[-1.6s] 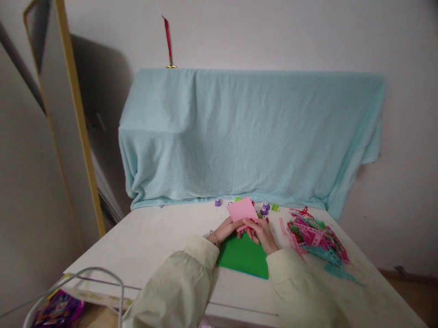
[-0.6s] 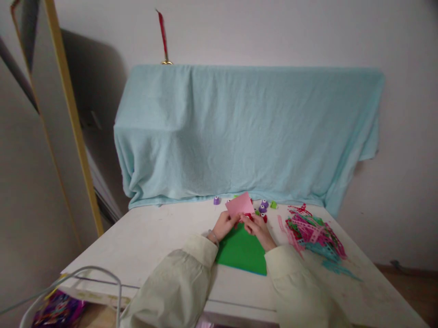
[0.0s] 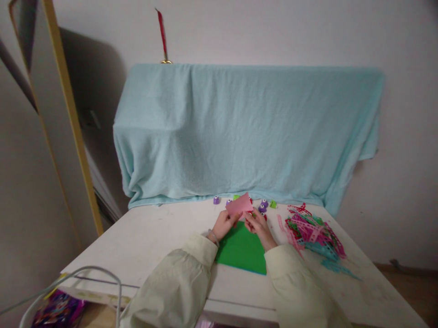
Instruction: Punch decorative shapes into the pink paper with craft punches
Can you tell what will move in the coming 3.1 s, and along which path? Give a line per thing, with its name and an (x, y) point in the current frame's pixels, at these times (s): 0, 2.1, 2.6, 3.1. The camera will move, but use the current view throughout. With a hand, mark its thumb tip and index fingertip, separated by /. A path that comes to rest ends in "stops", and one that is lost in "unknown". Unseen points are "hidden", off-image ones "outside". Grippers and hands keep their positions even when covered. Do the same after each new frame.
pink paper square: (240, 205) (251, 225) stops
left hand: (240, 213)/(239, 224) (245, 217)/(246, 213) (243, 216)/(244, 216) (244, 218)/(244, 217)

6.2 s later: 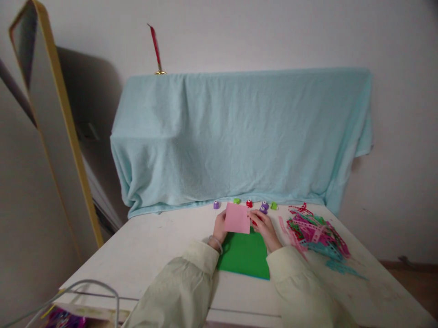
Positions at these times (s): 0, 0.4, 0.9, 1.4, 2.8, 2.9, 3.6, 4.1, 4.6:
pink paper square: (237, 219) (243, 216) (240, 209) (207, 203) (210, 199) (213, 199) (227, 203) (229, 204) (232, 205)
purple craft punch: (229, 207) (229, 207) (229, 207) (229, 207) (229, 202) (229, 198) (241, 208) stops
left hand: (237, 217)/(236, 214) (251, 234)/(251, 219) (242, 216)/(244, 230) (219, 206)/(221, 210) (214, 205)/(220, 213) (216, 204)/(222, 213) (231, 209)/(231, 221) (230, 210)/(232, 214) (230, 211)/(233, 211)
right hand: (251, 214)/(249, 216) (255, 212)/(253, 213) (254, 213)/(253, 214) (252, 218)/(253, 210) (228, 205)/(229, 203) (230, 201)/(231, 198) (241, 211)/(240, 205) stops

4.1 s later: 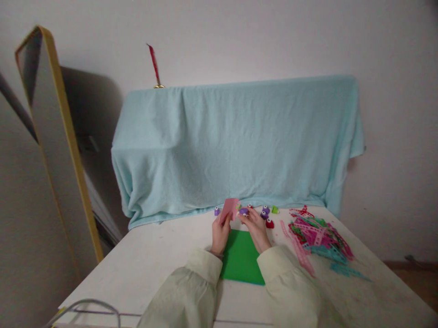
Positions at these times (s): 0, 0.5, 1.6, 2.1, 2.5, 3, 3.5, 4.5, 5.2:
right hand: (242, 215)/(244, 208) (240, 217)/(242, 209) (240, 218)/(240, 217) (239, 219)/(239, 218) (240, 218)/(239, 217) (242, 216)/(241, 211) (240, 218)/(239, 214) (238, 220)/(237, 216) (238, 220)/(236, 218)

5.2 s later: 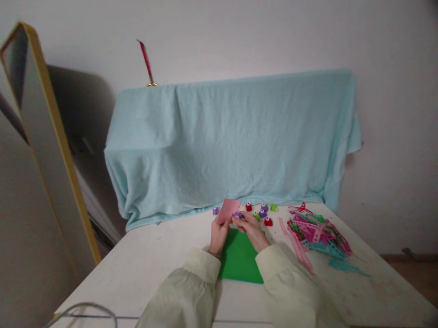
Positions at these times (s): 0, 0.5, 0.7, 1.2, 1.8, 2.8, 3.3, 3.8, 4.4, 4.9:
purple craft punch: (238, 215) (238, 215) (237, 216) (239, 216) (239, 216) (238, 215) (246, 213) (243, 218) (239, 225) (240, 219)
right hand: (236, 219)/(234, 217) (237, 219)/(235, 217) (236, 220)/(235, 218) (236, 219)/(236, 218) (236, 220)/(236, 218) (236, 219)/(236, 216) (250, 209)/(247, 210) unknown

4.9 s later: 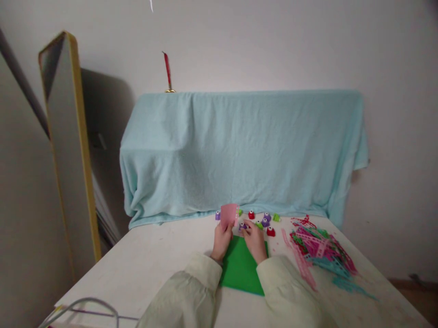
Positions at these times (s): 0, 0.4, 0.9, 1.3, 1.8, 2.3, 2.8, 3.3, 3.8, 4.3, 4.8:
green craft punch: (259, 225) (259, 225) (257, 226) (256, 215) (255, 215) (249, 219) (246, 224) (244, 224) (243, 226) stops
right hand: (241, 228)/(242, 222) (263, 224)/(263, 215) (259, 229)/(257, 219) (256, 218)/(259, 212) (253, 219)/(254, 213) (252, 218)/(250, 213) (247, 220)/(246, 220) (251, 214)/(245, 221) (245, 221)/(244, 224) (245, 222)/(243, 225) (243, 223)/(242, 227)

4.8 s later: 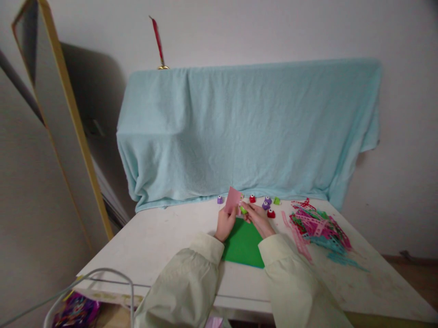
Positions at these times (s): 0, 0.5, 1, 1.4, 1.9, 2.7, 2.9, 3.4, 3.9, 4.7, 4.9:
green craft punch: (244, 210) (242, 217) (242, 212) (240, 212) (240, 210) (241, 210) (242, 209) (244, 209) (243, 208) (248, 205) (250, 205)
right hand: (244, 206)/(243, 209) (241, 211)/(240, 216) (240, 209)/(238, 213) (237, 214)/(237, 216) (237, 213)/(240, 216) (238, 211)/(238, 215) (237, 211)/(238, 215) (239, 210)/(241, 215) (239, 208)/(240, 212) (255, 200)/(244, 206) (258, 199)/(244, 208)

